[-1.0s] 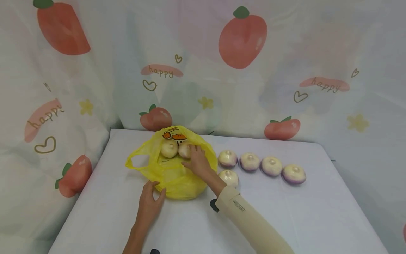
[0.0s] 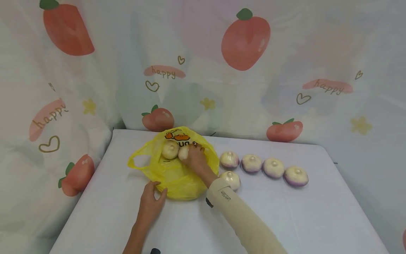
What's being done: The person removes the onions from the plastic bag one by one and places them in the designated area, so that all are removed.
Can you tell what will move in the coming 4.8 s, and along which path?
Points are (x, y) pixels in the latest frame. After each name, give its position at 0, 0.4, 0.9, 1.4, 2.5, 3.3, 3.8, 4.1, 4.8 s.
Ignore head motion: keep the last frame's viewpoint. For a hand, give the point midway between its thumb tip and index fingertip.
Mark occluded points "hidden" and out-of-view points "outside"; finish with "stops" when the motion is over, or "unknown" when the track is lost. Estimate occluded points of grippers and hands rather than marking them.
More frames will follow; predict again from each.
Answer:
white and purple onion: (186, 153) (186, 154) (185, 154) (187, 154) (195, 161) (213, 160) (226, 160) (237, 162) (255, 177)
right hand: (194, 152) (194, 153) (193, 152) (195, 152) (203, 158) (220, 162) (234, 162) (245, 164) (262, 177)

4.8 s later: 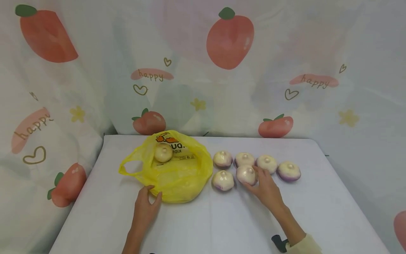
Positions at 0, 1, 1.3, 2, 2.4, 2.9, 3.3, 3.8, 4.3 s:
right hand: (255, 174) (258, 180) (256, 175) (229, 162) (205, 160) (187, 160) (182, 158) (176, 155) (171, 153)

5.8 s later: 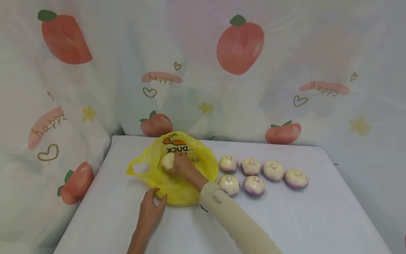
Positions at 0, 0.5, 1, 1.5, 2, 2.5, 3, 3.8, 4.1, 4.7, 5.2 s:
white and purple onion: (169, 162) (173, 162) (176, 162) (182, 167) (196, 168) (219, 166) (245, 163) (278, 186) (277, 188) stops
right hand: (179, 161) (182, 161) (185, 162) (191, 167) (205, 168) (229, 167) (255, 164) (288, 185) (286, 189) (287, 189) (275, 181)

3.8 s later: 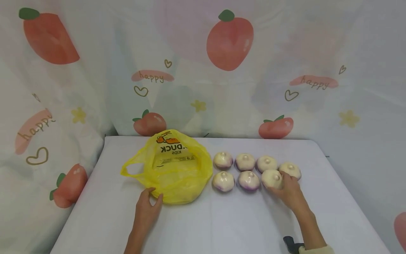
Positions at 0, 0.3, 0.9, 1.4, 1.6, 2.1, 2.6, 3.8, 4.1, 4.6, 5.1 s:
right hand: (281, 179) (280, 183) (281, 182) (268, 176) (244, 171) (191, 182) (192, 188) (192, 180) stops

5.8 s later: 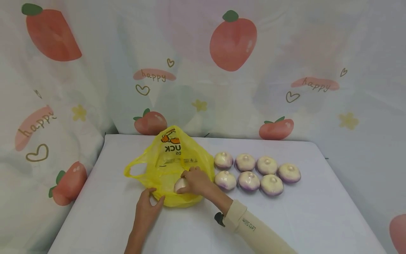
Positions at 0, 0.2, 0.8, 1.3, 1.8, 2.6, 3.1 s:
white and purple onion: (183, 186) (182, 183) (182, 169) (189, 169) (206, 167) (258, 164) hidden
right hand: (187, 185) (186, 180) (188, 165) (197, 164) (219, 162) (275, 163) unknown

